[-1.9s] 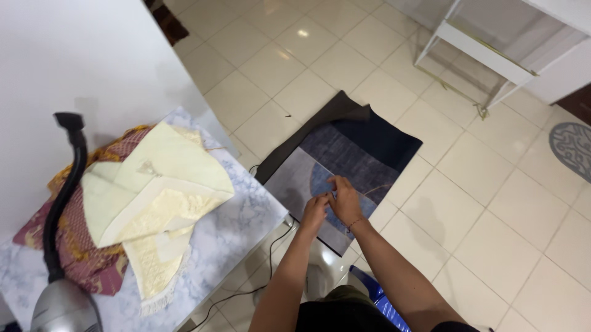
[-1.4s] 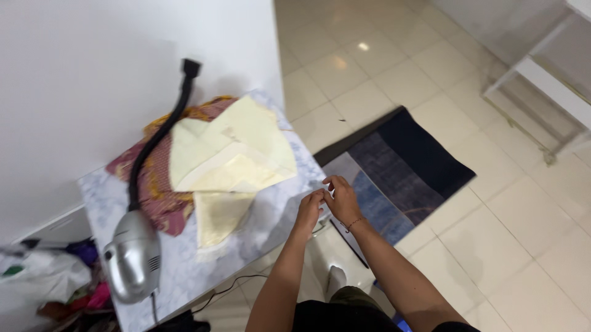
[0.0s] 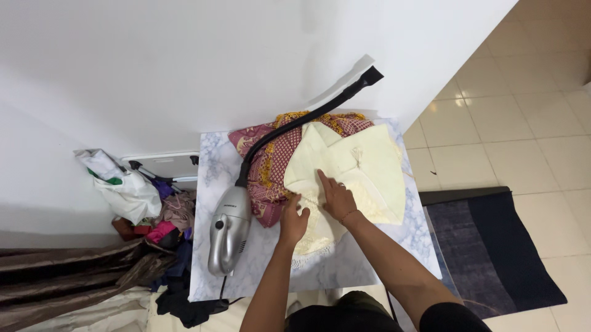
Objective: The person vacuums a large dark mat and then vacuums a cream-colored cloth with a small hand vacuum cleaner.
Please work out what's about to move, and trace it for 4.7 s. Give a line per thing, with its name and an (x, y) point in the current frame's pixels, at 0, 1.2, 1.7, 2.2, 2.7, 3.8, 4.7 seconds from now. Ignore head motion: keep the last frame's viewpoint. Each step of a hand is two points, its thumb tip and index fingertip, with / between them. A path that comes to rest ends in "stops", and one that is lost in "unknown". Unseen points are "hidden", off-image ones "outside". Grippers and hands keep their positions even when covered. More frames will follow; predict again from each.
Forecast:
cream-colored cloth: (344, 180) (339, 208) (348, 210) (349, 180) (377, 200) (331, 225) (345, 193)
left hand: (307, 210)/(299, 194) (297, 208)/(307, 203) (304, 218)/(322, 213) (315, 195)/(335, 190) (294, 185)/(282, 191) (265, 223)/(247, 202) (327, 139)/(313, 111)
right hand: (322, 207)/(321, 172) (337, 257)/(337, 257) (361, 217)/(347, 208) (356, 202)/(370, 208) (436, 201)/(425, 202) (356, 236)/(362, 236) (359, 171)/(362, 147)

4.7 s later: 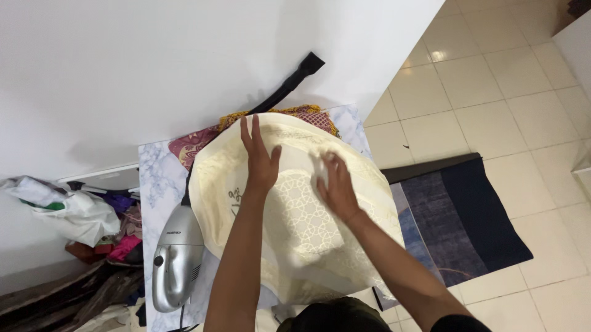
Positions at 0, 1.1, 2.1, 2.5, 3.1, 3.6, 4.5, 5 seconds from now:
silver hand vacuum with black hose: (179, 249) (176, 244) (193, 237) (197, 239) (204, 209) (179, 262) (147, 265) (162, 275)
left hand: (277, 148)/(257, 120) (184, 259)/(166, 251) (184, 243)/(197, 258) (191, 232)/(200, 249) (204, 179)/(205, 181) (191, 188)/(191, 183) (163, 269)/(169, 281) (130, 314)/(138, 327)
right hand: (318, 178)/(317, 154) (271, 236)/(264, 215) (267, 201)/(271, 187) (291, 127)/(301, 118) (299, 81)/(311, 80) (208, 141)/(212, 123) (143, 257)/(147, 241) (258, 216)/(262, 222)

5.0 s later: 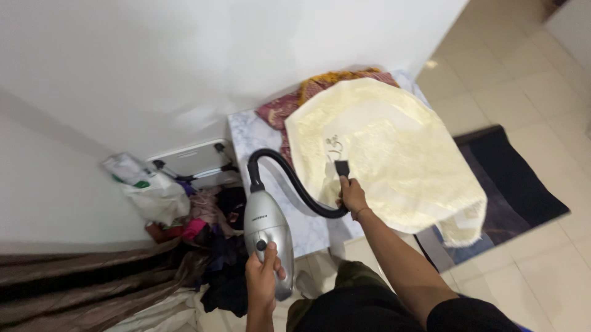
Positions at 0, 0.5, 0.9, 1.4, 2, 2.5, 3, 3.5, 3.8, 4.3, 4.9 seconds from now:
silver hand vacuum with black hose: (268, 232) (284, 243) (292, 232) (288, 235) (313, 267) (327, 303) (324, 287) (331, 257) (315, 260) (333, 274) (331, 310)
left hand: (271, 244)/(276, 258) (293, 250)/(298, 265) (306, 236)/(313, 249) (306, 240)/(317, 251) (332, 278)/(342, 287) (345, 321)/outside (340, 298)/(348, 315) (344, 268)/(352, 280) (327, 269)/(337, 281) (335, 288)/(347, 300) (345, 328)/outside
right hand: (343, 177)/(343, 185) (343, 189)/(348, 194) (326, 156)/(334, 160) (300, 151)/(311, 159) (339, 193)/(343, 192) (363, 222)/(365, 209) (370, 172)/(365, 173) (334, 166)/(336, 155) (334, 169)/(326, 180) (343, 157)/(346, 156) (366, 191)/(372, 176)

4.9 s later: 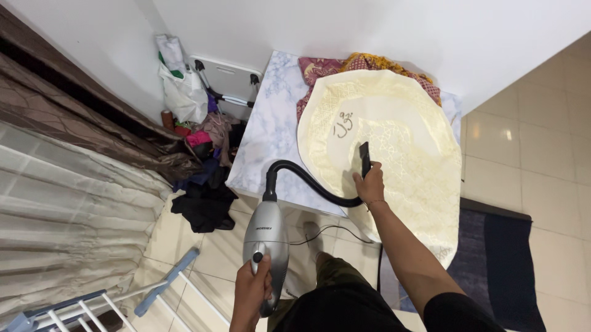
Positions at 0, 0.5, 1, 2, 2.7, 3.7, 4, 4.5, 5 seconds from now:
silver hand vacuum with black hose: (266, 243) (270, 240) (269, 202) (311, 249) (348, 215) (338, 199) (302, 212) (302, 196) (322, 139)
left hand: (266, 255)/(266, 274) (270, 252)/(273, 268) (274, 207)/(277, 223) (320, 265)/(314, 277) (364, 229)/(355, 239) (345, 212)/(337, 219) (302, 227)/(296, 233) (302, 211)/(296, 218) (328, 152)/(323, 159)
right hand: (356, 173)/(370, 163) (340, 192)/(346, 184) (322, 164)/(322, 151) (378, 214)/(381, 197) (418, 202)/(426, 187) (415, 196)/(427, 185) (384, 216)/(399, 204) (378, 198)/(391, 185) (400, 124)/(413, 108)

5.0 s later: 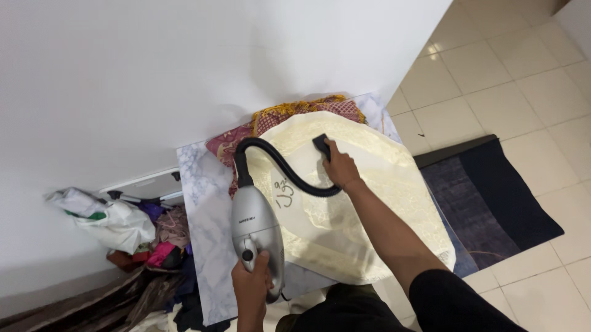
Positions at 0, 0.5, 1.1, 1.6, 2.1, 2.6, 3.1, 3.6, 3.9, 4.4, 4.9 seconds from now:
silver hand vacuum with black hose: (256, 231) (244, 276) outside (215, 297) (222, 236) (226, 260) (231, 307) (270, 287) (298, 255) (302, 253) (303, 312)
left hand: (265, 252)/(265, 261) (249, 298)/(248, 310) outside (219, 324)/(221, 331) (224, 257)/(225, 266) (220, 285)/(219, 295) outside (267, 319)/(259, 328) (302, 282)/(296, 290) (310, 276)/(306, 286) outside
right hand: (325, 161)/(328, 140) (315, 199)/(317, 177) (293, 263)/(297, 241) (291, 217)/(294, 195) (302, 155)/(307, 137) (314, 207)/(323, 188) (324, 284)/(337, 266) (360, 266)/(373, 249) (379, 227)/(390, 211) (384, 219)/(395, 203) (391, 283)/(403, 263)

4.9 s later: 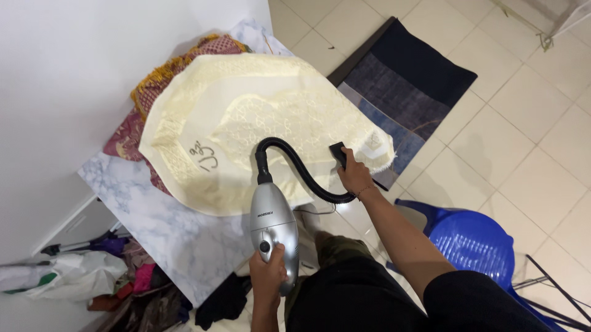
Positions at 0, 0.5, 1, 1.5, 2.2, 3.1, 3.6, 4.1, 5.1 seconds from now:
silver hand vacuum with black hose: (273, 226) (280, 223) (285, 160) (294, 166) (329, 255) (247, 275) (258, 270) (317, 260) (276, 256)
left hand: (281, 245)/(280, 254) (290, 240)/(291, 249) (300, 168)/(300, 179) (312, 169)/(315, 179) (350, 264)/(355, 273) (264, 280)/(272, 287) (274, 274)/(282, 278) (336, 267)/(344, 274) (297, 254)/(305, 260)
right hand: (341, 170)/(344, 149) (347, 160)/(349, 140) (325, 97)/(322, 79) (323, 91)/(317, 73) (329, 174)/(315, 160) (235, 195)/(219, 185) (246, 192)/(228, 183) (308, 177)/(290, 165) (250, 171)/(231, 163)

